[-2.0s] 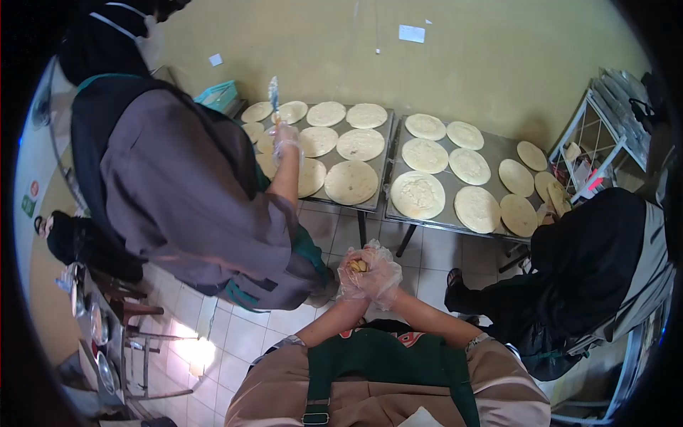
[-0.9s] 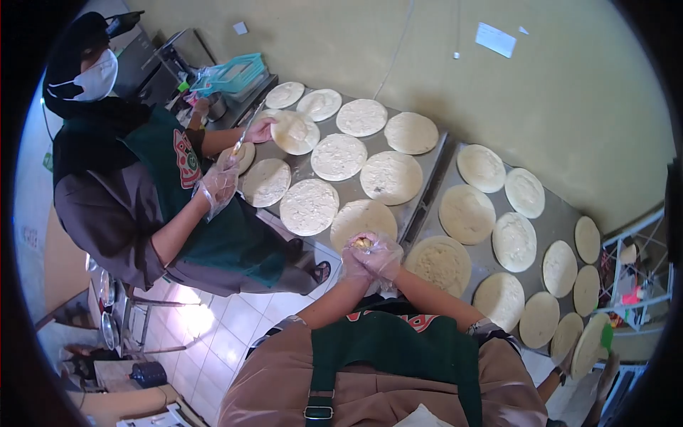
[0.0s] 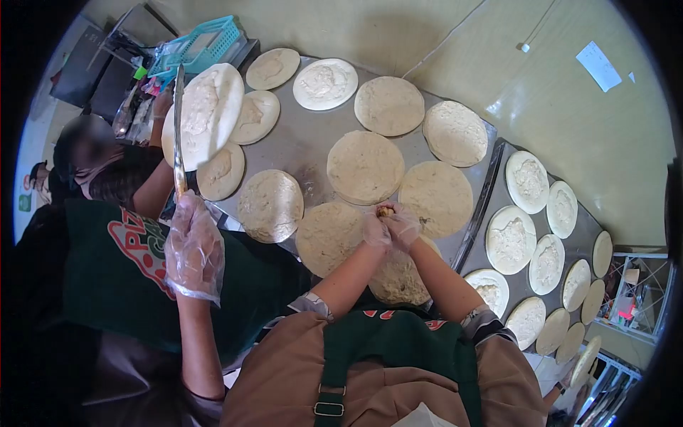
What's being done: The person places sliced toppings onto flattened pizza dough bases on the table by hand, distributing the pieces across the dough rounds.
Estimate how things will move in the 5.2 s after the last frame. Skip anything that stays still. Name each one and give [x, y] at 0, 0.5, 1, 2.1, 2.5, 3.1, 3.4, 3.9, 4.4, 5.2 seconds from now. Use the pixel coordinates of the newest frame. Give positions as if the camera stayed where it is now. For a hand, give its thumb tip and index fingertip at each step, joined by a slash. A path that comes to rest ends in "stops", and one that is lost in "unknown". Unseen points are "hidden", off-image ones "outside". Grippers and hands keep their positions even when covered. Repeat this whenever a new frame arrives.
handful of sliced mushrooms: [385, 212] [383, 216] [384, 216] [374, 209] [367, 214] [385, 250] [398, 267] [406, 276] [398, 278] [349, 302]
left hand: [378, 206]/[384, 203] [369, 204]/[386, 200] [371, 204]/[386, 201] [350, 207]/[361, 204] [360, 199]/[374, 198] [368, 248]/[368, 246] [384, 255]/[396, 256] [391, 259]/[403, 257] [379, 265]/[393, 259] [334, 291]/[343, 289]
right hand: [380, 217]/[381, 210] [386, 223]/[382, 214] [389, 218]/[385, 211] [379, 214]/[379, 208] [367, 222]/[364, 205] [382, 281]/[374, 265] [401, 298]/[395, 287] [435, 280]/[432, 261] [425, 281]/[421, 261] [419, 240]/[420, 235]

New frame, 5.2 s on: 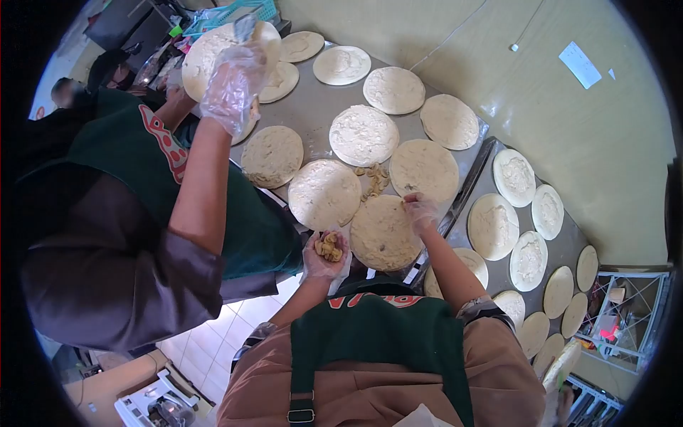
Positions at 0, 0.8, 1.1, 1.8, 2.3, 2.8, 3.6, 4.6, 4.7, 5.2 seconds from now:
handful of sliced mushrooms: [329, 248] [367, 235] [369, 244] [356, 239] [373, 241] [359, 243] [371, 236] [346, 243] [355, 245] [382, 268]
left hand: [316, 234]/[326, 232] [360, 214]/[372, 216] [364, 226]/[374, 228] [350, 222]/[362, 222] [370, 220]/[386, 221] [354, 225]/[368, 223] [364, 218]/[374, 221] [335, 226]/[346, 225] [347, 227]/[358, 228] [382, 242]/[399, 246]
right hand: [404, 204]/[406, 200] [378, 227]/[380, 219] [408, 227]/[409, 224] [420, 217]/[421, 211] [386, 240]/[383, 231] [419, 239]/[420, 237] [382, 234]/[382, 228] [377, 200]/[381, 201] [362, 224]/[359, 215] [389, 257]/[387, 252]

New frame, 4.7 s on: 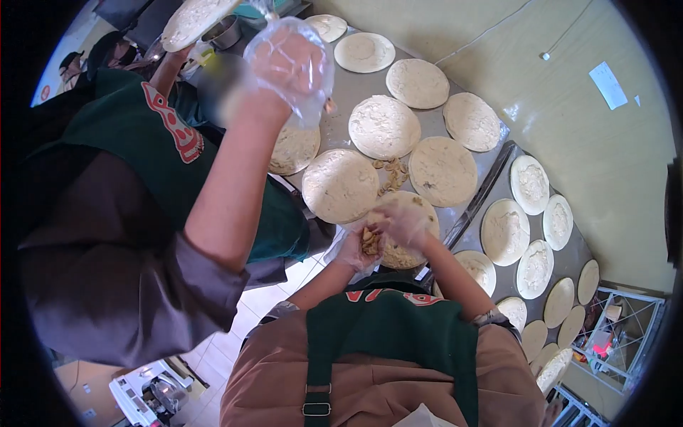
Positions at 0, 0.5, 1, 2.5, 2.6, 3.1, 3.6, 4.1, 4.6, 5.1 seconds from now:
handful of sliced mushrooms: [370, 241] [396, 266] [403, 272] [382, 257] [380, 258] [355, 266] [374, 273] [365, 270] [339, 269] [327, 274]
left hand: [363, 222]/[375, 223] [398, 240]/[414, 246] [406, 249]/[420, 256] [382, 238]/[391, 242] [379, 239]/[388, 242] [354, 245]/[362, 247] [383, 257]/[386, 255] [374, 257]/[375, 247] [344, 256]/[344, 248] [330, 259]/[330, 251]
right hand: [381, 221]/[378, 211] [404, 257]/[403, 251] [419, 258]/[416, 251] [436, 252]/[440, 244] [432, 252]/[436, 244] [424, 254]/[426, 250] [384, 260]/[390, 251] [384, 251]/[382, 247] [404, 213]/[406, 208] [376, 213]/[381, 209]

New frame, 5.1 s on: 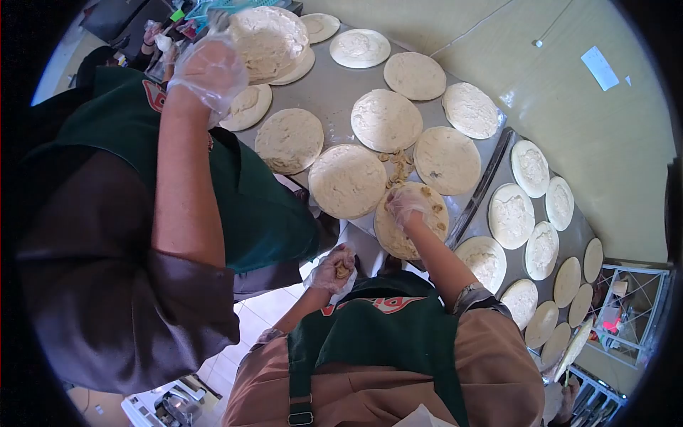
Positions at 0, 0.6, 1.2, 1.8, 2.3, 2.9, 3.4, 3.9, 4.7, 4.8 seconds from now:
handful of sliced mushrooms: [343, 270] [342, 271] [342, 271] [367, 257] [380, 256] [352, 260] [372, 250] [386, 264] [390, 275] [390, 274]
left hand: [344, 255]/[343, 247] [345, 257]/[343, 248] [345, 258]/[343, 248] [371, 240]/[368, 233] [384, 239]/[388, 242] [341, 237]/[358, 240] [350, 222]/[383, 224] [387, 239]/[405, 242] [395, 250]/[410, 255] [396, 252]/[410, 256]
right hand: [386, 206]/[390, 202] [407, 188]/[409, 184] [407, 199]/[410, 195] [405, 227]/[406, 223] [396, 246]/[395, 240] [406, 193]/[411, 191] [385, 243]/[383, 230] [393, 260]/[394, 250] [399, 266]/[397, 262] [400, 267]/[399, 262]

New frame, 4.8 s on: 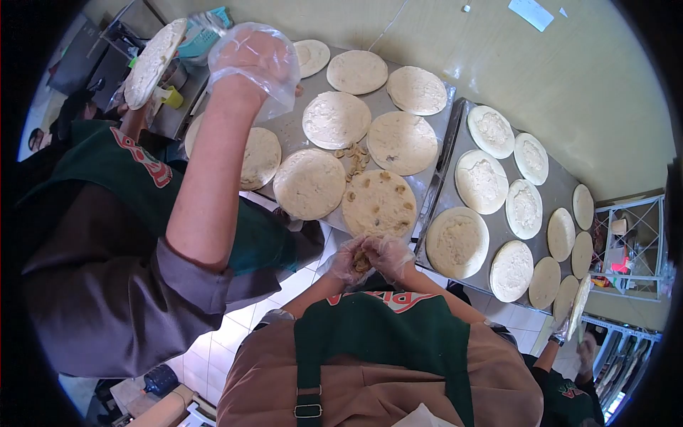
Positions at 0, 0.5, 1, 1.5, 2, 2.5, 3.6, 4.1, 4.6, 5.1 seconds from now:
handful of sliced mushrooms: [362, 260] [365, 249] [350, 257] [320, 265] [343, 272] [343, 270] [316, 275] [305, 281] [309, 278] [314, 266]
left hand: [362, 237]/[377, 238] [364, 230]/[374, 228] [347, 240]/[353, 237] [316, 248]/[321, 242] [349, 255]/[359, 252] [350, 255]/[361, 249] [315, 255]/[321, 256] [304, 260]/[309, 261] [308, 256]/[315, 257] [311, 246]/[317, 246]
right hand: [369, 251]/[368, 247] [380, 237]/[378, 228] [373, 222]/[370, 216] [356, 219]/[356, 215] [352, 261]/[354, 252] [357, 256]/[361, 255] [361, 237]/[364, 232] [364, 227]/[370, 225] [363, 232]/[373, 232] [319, 268]/[319, 252]

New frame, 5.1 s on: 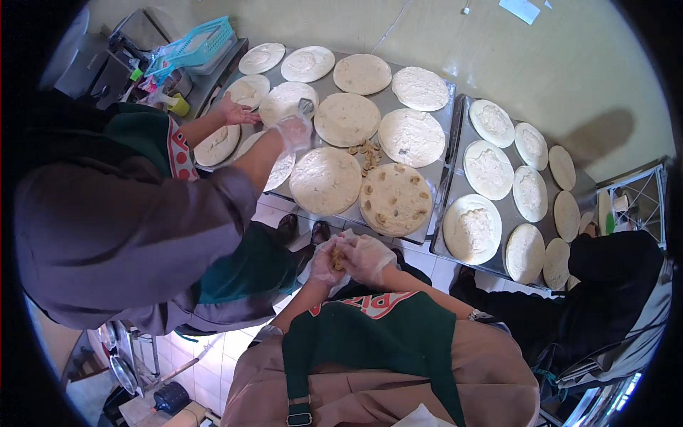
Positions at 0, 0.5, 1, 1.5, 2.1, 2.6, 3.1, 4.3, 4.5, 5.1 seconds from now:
handful of sliced mushrooms: [338, 258] [342, 255] [349, 255] [353, 257] [350, 264] [348, 260] [341, 260] [349, 246] [351, 246] [359, 263]
left hand: [335, 238]/[341, 237] [341, 233]/[351, 232] [349, 228]/[359, 229] [346, 237]/[353, 241] [353, 238]/[368, 239] [348, 238]/[355, 243] [342, 238]/[351, 242] [339, 224]/[354, 223] [342, 224]/[357, 220] [362, 243]/[376, 244]
right hand: [346, 257]/[345, 241] [346, 264]/[343, 255] [351, 255]/[340, 248] [351, 249]/[346, 240] [348, 259]/[341, 250] [391, 233]/[387, 223] [396, 229]/[399, 226] [369, 241]/[364, 231] [365, 241]/[361, 227] [373, 256]/[374, 253]

